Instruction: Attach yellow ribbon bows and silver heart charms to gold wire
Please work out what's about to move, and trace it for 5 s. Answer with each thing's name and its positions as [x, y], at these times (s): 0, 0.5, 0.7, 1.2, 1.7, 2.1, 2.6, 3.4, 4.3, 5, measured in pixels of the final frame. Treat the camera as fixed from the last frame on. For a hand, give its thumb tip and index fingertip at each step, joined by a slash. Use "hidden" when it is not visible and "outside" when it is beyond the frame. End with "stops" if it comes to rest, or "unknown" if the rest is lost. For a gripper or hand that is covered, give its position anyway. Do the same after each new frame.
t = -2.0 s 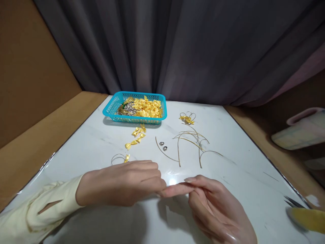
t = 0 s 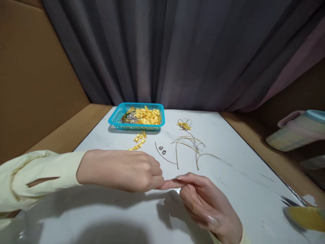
left hand: [154, 181]/[148, 190] [140, 172]/[152, 190] [154, 189]/[150, 196] [159, 195]/[150, 201] [147, 223]/[141, 219] [153, 205]/[142, 216] [140, 181]/[145, 198] [157, 187]/[156, 207] [151, 192]/[153, 207] [158, 182]/[158, 200]
right hand: [176, 179]/[153, 191] [177, 179]/[155, 191] [177, 182]/[161, 195] [181, 191]/[170, 198] [179, 208]/[174, 209] [176, 204]/[163, 207] [173, 195]/[155, 200] [182, 194]/[170, 196] [179, 195]/[164, 200] [181, 191]/[165, 198]

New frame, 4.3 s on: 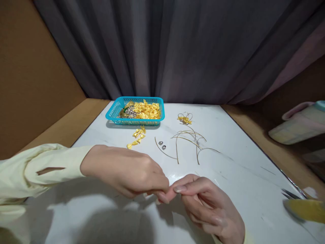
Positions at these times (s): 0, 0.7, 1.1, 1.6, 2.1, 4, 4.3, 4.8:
left hand: [151, 188]/[153, 204] [158, 179]/[158, 197] [145, 182]/[156, 208] [161, 180]/[153, 183] [160, 185]/[146, 181] [160, 181]/[154, 186] [156, 175]/[156, 188] [159, 197]/[154, 204]
right hand: [180, 191]/[164, 198] [182, 187]/[165, 195] [180, 192]/[163, 202] [181, 189]/[161, 191] [172, 180]/[155, 180] unknown

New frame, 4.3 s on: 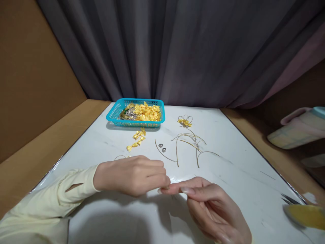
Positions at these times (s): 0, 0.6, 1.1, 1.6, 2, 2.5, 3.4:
left hand: [160, 179]/[159, 192] [163, 202]/[157, 209] [143, 198]/[144, 210] [158, 210]/[153, 212] [156, 203]/[150, 218] [150, 239]/[130, 240] [145, 179]/[137, 182]
right hand: [201, 209]/[182, 191] [215, 226]/[186, 201] [194, 226]/[171, 207] [180, 201]/[165, 214] [165, 211]/[167, 214] [162, 181]/[171, 202] [127, 107]/[131, 104]

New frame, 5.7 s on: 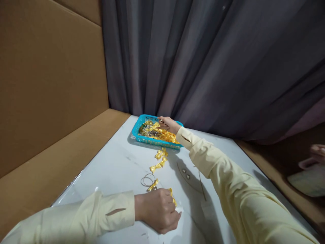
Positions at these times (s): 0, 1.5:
right hand: [154, 121]/[154, 121] [178, 164]/[177, 165]

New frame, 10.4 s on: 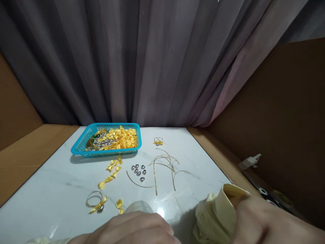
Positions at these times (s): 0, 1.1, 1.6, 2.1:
small light blue cap: hidden [170, 113] [178, 115] hidden
yellow bow with charm on gold wire loop: hidden [170, 140] [187, 160] hidden

